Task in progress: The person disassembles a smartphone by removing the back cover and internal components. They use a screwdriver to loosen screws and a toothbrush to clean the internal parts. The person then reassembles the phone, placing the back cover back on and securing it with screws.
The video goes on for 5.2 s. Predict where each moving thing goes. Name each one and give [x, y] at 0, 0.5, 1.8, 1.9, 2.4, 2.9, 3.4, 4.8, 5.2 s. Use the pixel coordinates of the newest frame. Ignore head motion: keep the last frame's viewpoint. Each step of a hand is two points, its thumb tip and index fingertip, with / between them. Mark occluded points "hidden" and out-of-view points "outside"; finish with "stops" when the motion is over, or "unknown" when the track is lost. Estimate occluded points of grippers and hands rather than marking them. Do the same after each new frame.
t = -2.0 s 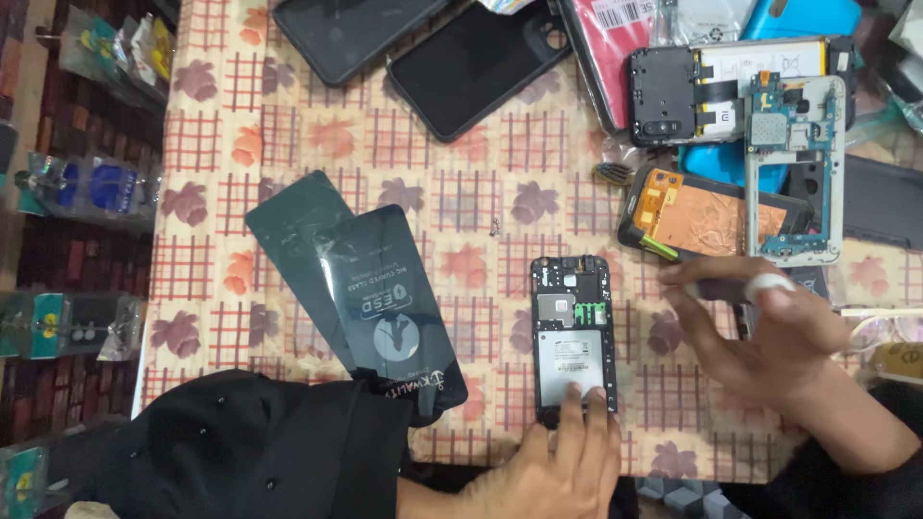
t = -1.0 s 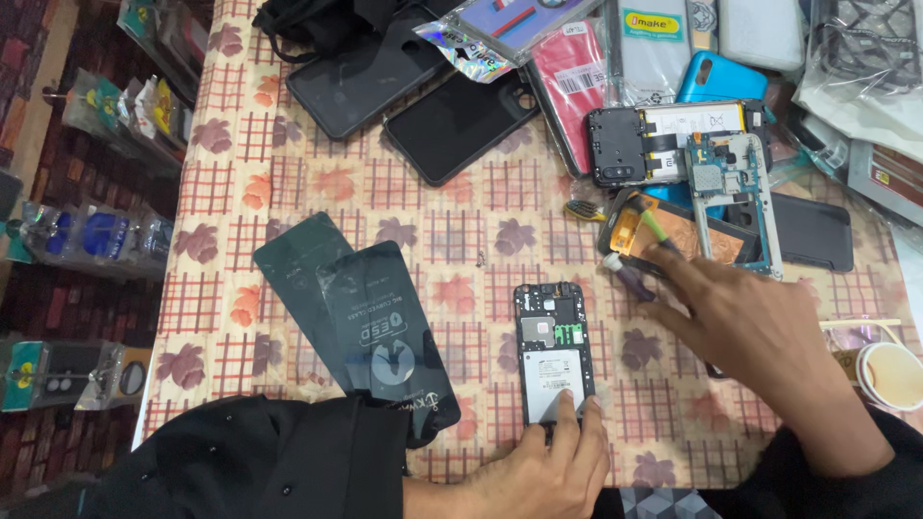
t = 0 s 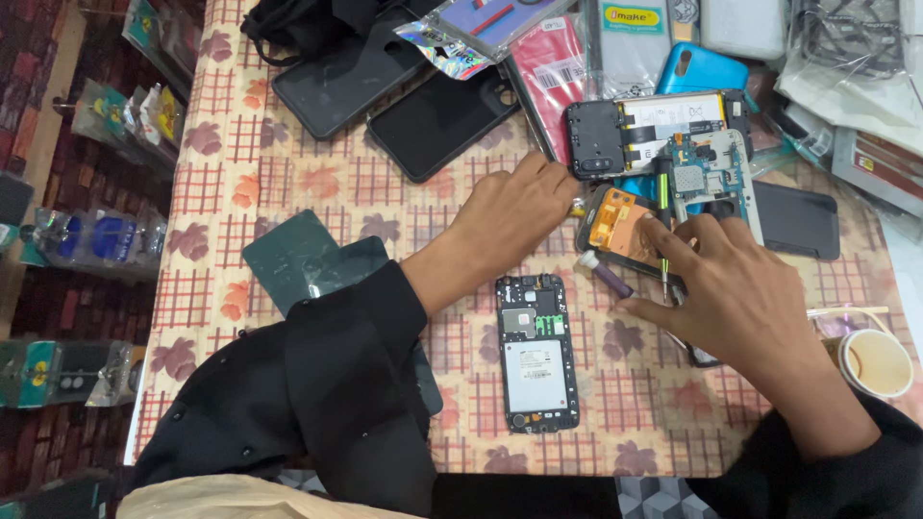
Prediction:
yellow and pink toothbrush: [577, 208] [580, 214] [616, 294] [619, 290] [617, 290] [647, 300] [666, 310] [648, 372] [635, 403]
copper-backed display panel: [635, 231] [638, 236] [671, 211] stops
green and black screwdriver: [663, 206] [668, 211] [730, 214] stops
white phone housing frame: [715, 199] [718, 204] [754, 225] stops
left hand: [546, 207]/[552, 196] [554, 220]/[555, 196] [513, 243]/[496, 241] [521, 250]/[504, 252] [544, 445]/[557, 401] [544, 442]/[556, 398] [541, 437]/[556, 399] [514, 441]/[535, 324] [505, 441]/[535, 325]
right hand: [626, 315]/[646, 221] [631, 309]/[651, 225] [670, 326]/[630, 285] [654, 332]/[624, 280] [676, 320]/[626, 287] [699, 335]/[662, 310] [740, 318]/[678, 309] [697, 362]/[651, 359] [702, 366]/[655, 381]

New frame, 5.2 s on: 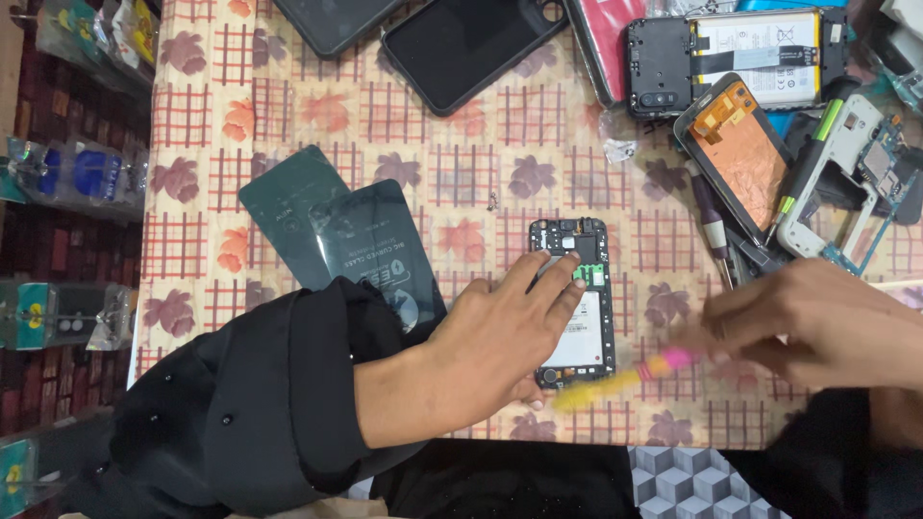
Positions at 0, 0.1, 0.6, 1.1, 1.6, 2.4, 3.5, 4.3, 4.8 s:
yellow and pink toothbrush: [663, 363] [652, 343] [696, 331] [717, 287] [732, 287] [661, 290] [746, 291] [710, 215] [654, 211]
left hand: [527, 402]/[567, 282] [525, 402]/[566, 283] [529, 405]/[575, 280] [525, 389]/[571, 272] [523, 384]/[574, 282] [594, 432]/[614, 396] [590, 432]/[614, 384] [593, 440]/[612, 388] [596, 446]/[614, 387]
right hand: [745, 329]/[689, 343] [711, 346]/[674, 333] [750, 343]/[705, 318] [755, 309]/[714, 286] [775, 298]/[740, 259] [720, 306]/[664, 281] [777, 283]/[737, 283] [697, 246]/[711, 220] [672, 262]/[654, 215]

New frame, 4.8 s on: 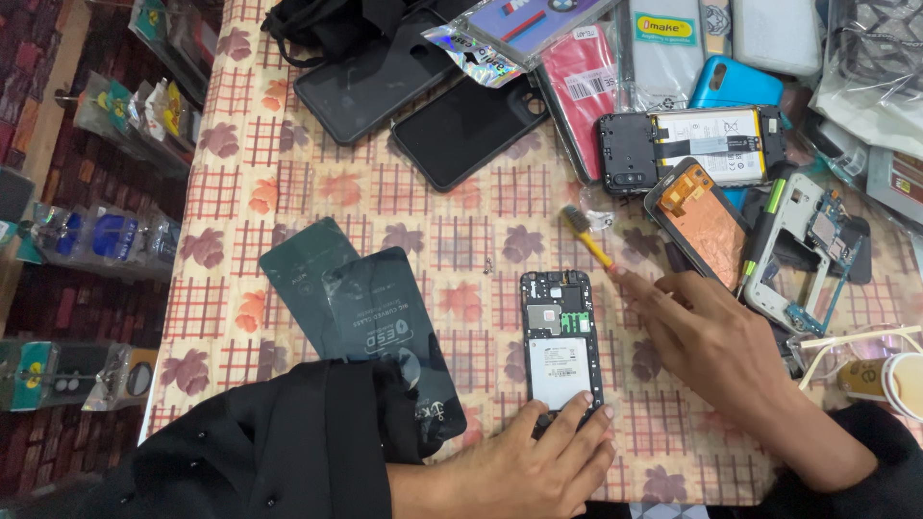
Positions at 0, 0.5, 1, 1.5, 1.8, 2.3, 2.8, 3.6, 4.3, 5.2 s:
black phone chassis with white label: [561, 349] [561, 349] [561, 349] [561, 349] [554, 351] [546, 352] [558, 334] [593, 385] [601, 404] [588, 376]
yellow and pink toothbrush: [613, 271] [662, 291] [641, 305] stops
copper-backed display panel: [701, 225] [701, 225] [698, 222] [731, 243] [781, 203] [730, 238] [632, 343] [595, 363] [578, 353] [596, 364]
left hand: [588, 497]/[601, 436] [588, 504]/[600, 440] [586, 509]/[601, 441] [598, 509]/[603, 421] [578, 461]/[585, 398] [585, 451]/[609, 433] [591, 417]/[607, 399] [582, 484]/[568, 461] [582, 475]/[582, 461] [591, 472]/[562, 452]
right hand: [644, 317]/[625, 275] [669, 308]/[673, 282] [694, 264]/[747, 185] [743, 249]/[781, 212] [777, 223]/[798, 198] [752, 252]/[765, 199] [638, 341]/[623, 262] [635, 340]/[625, 272] [651, 346]/[625, 271] [641, 341]/[621, 278]

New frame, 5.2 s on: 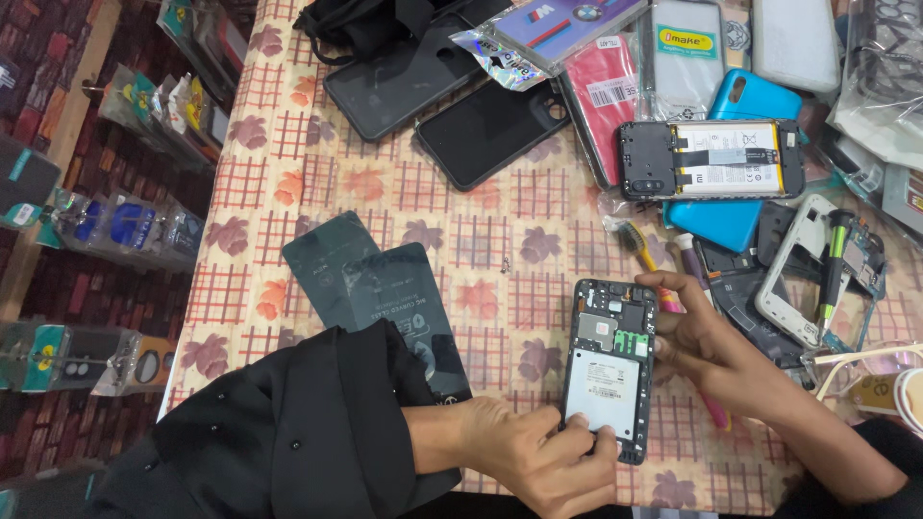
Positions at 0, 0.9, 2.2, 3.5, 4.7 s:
black phone chassis with white label: [610, 372] [619, 336] [597, 345] [601, 399] [597, 407]
copper-backed display panel: [610, 368] [619, 336] [597, 345] hidden hidden
left hand: [605, 471]/[577, 450] [594, 428]/[591, 387] [560, 308]/[586, 288] [590, 371]/[584, 313] [590, 378]/[587, 319]
right hand: [656, 347]/[637, 284] [653, 331]/[662, 273] [624, 393]/[654, 282] [825, 248]/[865, 216] [861, 304]/[858, 212]

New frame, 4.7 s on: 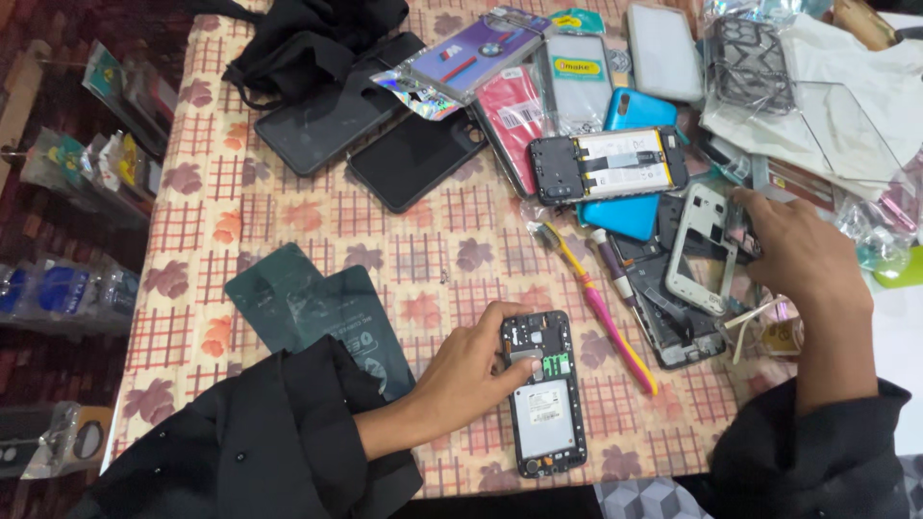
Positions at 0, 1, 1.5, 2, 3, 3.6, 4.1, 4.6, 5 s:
blue-green motherboard: [744, 231] [557, 349] [550, 354] [543, 354] [540, 354] [545, 357] stops
left hand: [533, 366]/[526, 313] [516, 355]/[530, 298] [502, 356]/[534, 292] [505, 339]/[536, 296] [510, 343]/[531, 307] [510, 344]/[534, 312] [504, 344]/[530, 315] [510, 352]/[532, 318] [504, 347]/[532, 321]
right hand: [755, 274]/[739, 197] [579, 372]/[551, 308] [569, 381]/[540, 320] [555, 383]/[536, 321] [550, 380]/[543, 324] [563, 371]/[551, 296] [565, 371]/[551, 300] [565, 376]/[550, 303] [568, 382]/[547, 306]

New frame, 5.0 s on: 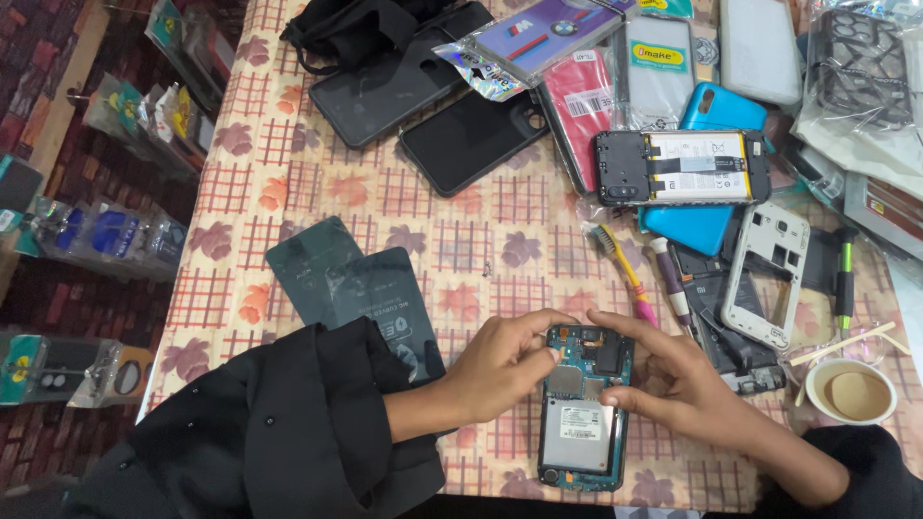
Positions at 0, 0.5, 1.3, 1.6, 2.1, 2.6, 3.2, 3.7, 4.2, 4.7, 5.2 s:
black phone chassis with white label: [586, 408] [589, 408] [603, 411] [607, 415] [604, 415] [602, 418] [607, 420] [609, 422] [612, 432] stops
blue-green motherboard: [587, 376] [592, 378] [603, 381] [607, 388] [604, 389] [602, 388] [606, 392] [609, 393] [608, 405] stops
left hand: [547, 356]/[579, 332] [558, 360]/[584, 332] [566, 363]/[592, 339] [566, 370]/[596, 343] [569, 378]/[594, 344] [569, 373]/[584, 364] [568, 377]/[594, 355] [572, 378]/[592, 364] [569, 392]/[591, 374] [566, 399]/[599, 374] [560, 400]/[596, 368]
right hand: [609, 400]/[595, 316] [611, 401]/[601, 316] [625, 408]/[609, 320] [627, 417]/[609, 333] [623, 412]/[606, 337] [621, 416]/[605, 335] [630, 419]/[611, 339] [628, 425]/[610, 342] [631, 422]/[590, 338] [631, 424]/[598, 342] [626, 435]/[588, 345]

